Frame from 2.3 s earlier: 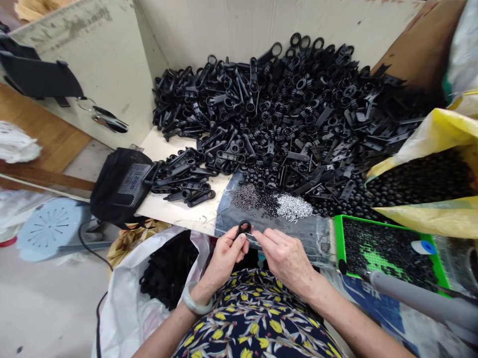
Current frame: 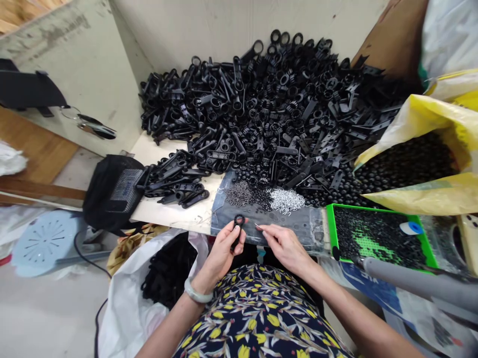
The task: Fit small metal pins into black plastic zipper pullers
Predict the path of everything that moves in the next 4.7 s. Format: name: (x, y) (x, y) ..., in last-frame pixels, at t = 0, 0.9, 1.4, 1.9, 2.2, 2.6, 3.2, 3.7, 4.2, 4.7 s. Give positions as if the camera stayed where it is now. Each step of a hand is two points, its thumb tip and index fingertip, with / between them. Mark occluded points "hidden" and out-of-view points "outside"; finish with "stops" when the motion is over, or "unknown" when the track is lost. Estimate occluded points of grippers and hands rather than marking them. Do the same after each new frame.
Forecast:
black plastic ring-ended puller: (238, 223) (242, 212) (221, 210) (216, 221) (245, 216) (223, 214) (230, 229) (229, 220) stops
left hand: (243, 225)/(247, 223) (231, 223)/(240, 204) (229, 216)/(229, 210) (226, 221)/(224, 223) (245, 221)/(246, 221) (242, 218)/(238, 220) (243, 239)/(245, 239) (246, 222)/(246, 224) (246, 217)/(245, 227) (246, 219)/(245, 230)
right hand: (265, 232)/(255, 229) (277, 223)/(268, 216) (254, 219)/(251, 218) (237, 213)/(236, 215) (268, 224)/(267, 220) (257, 224)/(257, 218) (245, 238)/(244, 237) (251, 223)/(246, 219) stops

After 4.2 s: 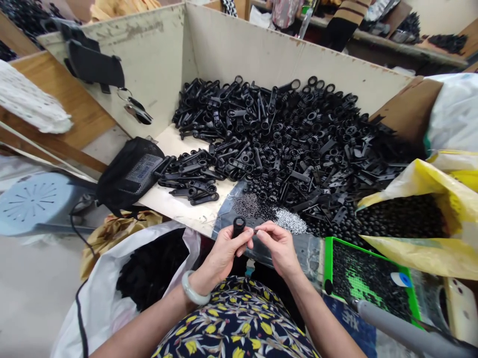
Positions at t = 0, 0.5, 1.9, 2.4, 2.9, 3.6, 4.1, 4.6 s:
black plastic ring-ended puller: (238, 227) (238, 229) (249, 232) (252, 238) (249, 238) (247, 238) (245, 236) (243, 236)
thin metal pick tool: hidden hidden (264, 234) hidden hidden hidden (267, 236) (272, 246)
left hand: (255, 229)/(251, 239) (255, 231)/(250, 241) (263, 247)/(263, 238) (263, 254)/(261, 244) (259, 250)/(257, 247) (253, 242)/(253, 243) (249, 239)/(252, 240) (248, 239)/(250, 235)
right hand: (259, 232)/(257, 231) (257, 234)/(254, 232) (266, 233)/(262, 233) (261, 239)/(255, 236) (259, 245)/(250, 241) (257, 246)/(247, 244) (271, 248)/(261, 242) (277, 248)/(272, 246)

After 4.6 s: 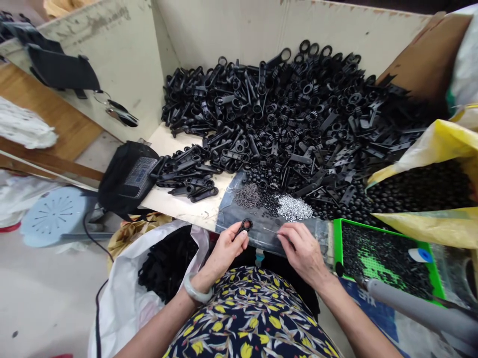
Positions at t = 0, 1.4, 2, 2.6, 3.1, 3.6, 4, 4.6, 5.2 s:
black plastic ring-ended puller: hidden hidden hidden (208, 190) (239, 217) (248, 211) (234, 217) stops
thin metal pick tool: (276, 234) (250, 232) hidden hidden (271, 208) (263, 221) stops
left hand: (249, 230)/(253, 226) (251, 231)/(251, 228) (189, 179)/(189, 163) (198, 183)/(207, 179) (248, 220)/(247, 218) (249, 215)/(251, 215) (252, 217)/(246, 223) (250, 217)/(245, 225) (249, 217)/(243, 227)
right hand: (280, 235)/(276, 234) (265, 245)/(253, 232) (266, 194)/(265, 188) (251, 162)/(250, 159) (267, 208)/(265, 208) (265, 216)/(262, 216) (260, 216)/(257, 217) (254, 219)/(252, 220) (254, 218)/(252, 219)

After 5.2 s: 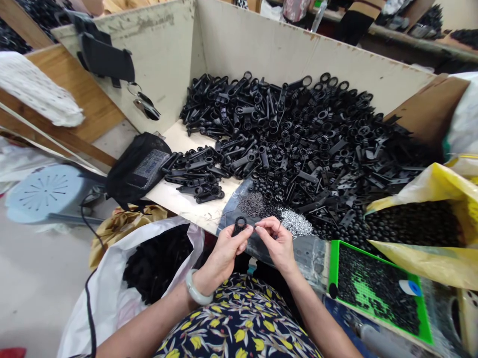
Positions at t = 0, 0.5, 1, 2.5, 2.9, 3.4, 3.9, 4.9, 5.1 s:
black plastic ring-ended puller: (239, 227) (238, 227) (240, 229) (241, 225) (242, 228) (246, 237) (247, 240) (249, 232) (247, 232)
thin metal pick tool: (269, 230) (269, 232) (265, 233) (261, 230) (263, 233) (266, 233) hidden hidden (252, 235)
left hand: (256, 227)/(247, 235) (256, 228)/(249, 234) (256, 230)/(251, 235) (257, 226)/(248, 237) (258, 228)/(247, 238) (249, 230)/(258, 235) (251, 234)/(251, 244) (252, 237)/(255, 239) (251, 235)/(255, 233)
right hand: (258, 228)/(256, 228) (258, 230)/(254, 228) (257, 233)/(255, 232) (261, 233)/(260, 219) (259, 234)/(255, 228) (265, 232)/(263, 229) (256, 239)/(251, 232) (262, 243)/(249, 236) (265, 241)/(252, 232)

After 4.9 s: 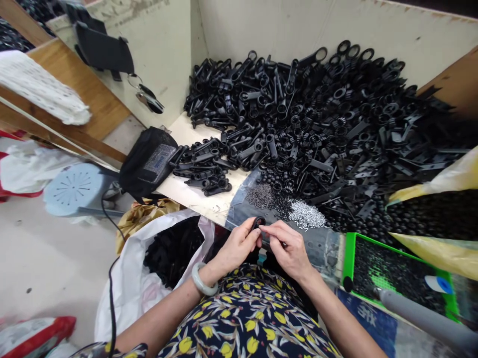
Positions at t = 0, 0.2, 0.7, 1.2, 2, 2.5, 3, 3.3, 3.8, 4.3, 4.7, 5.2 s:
black plastic ring-ended puller: (258, 225) (256, 224) (255, 224) (255, 223) (254, 220) (254, 219) (251, 215) (249, 216) (248, 223) (243, 217) (246, 217) (217, 165)
thin metal pick tool: hidden (261, 228) (260, 230) (259, 229) (258, 227) (257, 225) (262, 229) (265, 233) (255, 223) (250, 219) hidden hidden
left hand: (261, 229)/(264, 231) (260, 227)/(264, 225) (258, 228)/(262, 224) (259, 227)/(262, 226) (257, 225)/(259, 223) (258, 222)/(257, 225) (257, 220)/(256, 216) (257, 218)/(259, 213) (250, 220)/(256, 217) (254, 219)/(254, 216) (254, 218)/(252, 221) (210, 178)/(213, 162)
right hand: (272, 236)/(257, 229) (274, 234)/(260, 225) (277, 240)/(262, 228) (272, 242)/(259, 228) (273, 243)/(260, 225) (266, 238)/(260, 228) (274, 238)/(264, 231) (278, 242)/(267, 232) (266, 232)/(254, 222) (261, 227)/(250, 217) (262, 232)/(252, 221) (275, 227)/(264, 217)

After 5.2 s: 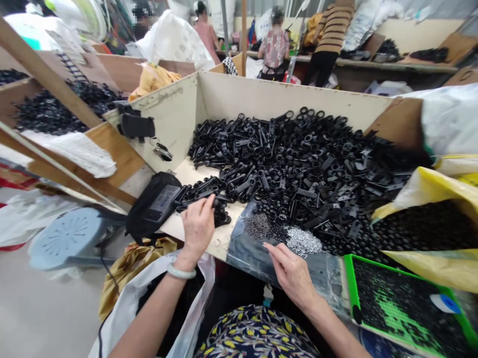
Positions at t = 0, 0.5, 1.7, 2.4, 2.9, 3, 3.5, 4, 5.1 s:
black plastic ring-ended puller: hidden hidden hidden hidden hidden hidden (252, 277) (256, 258) (257, 259)
thin metal pick tool: hidden hidden (274, 254) (282, 253) (282, 244) (281, 245) hidden hidden hidden
left hand: (213, 213)/(215, 198) (251, 187)/(253, 177) (265, 245)/(265, 247) (266, 247)/(269, 250) (267, 249)/(266, 251) (266, 250)/(265, 252) (264, 252)/(263, 256) (264, 269)/(258, 239) (261, 269)/(263, 250)
right hand: (275, 256)/(264, 246) (289, 239)/(285, 234) (278, 258)/(277, 260) (281, 254)/(279, 255) (269, 251)/(266, 250) (268, 251)/(265, 251) (269, 260)/(262, 255) (275, 258)/(273, 254) (264, 262)/(259, 262)

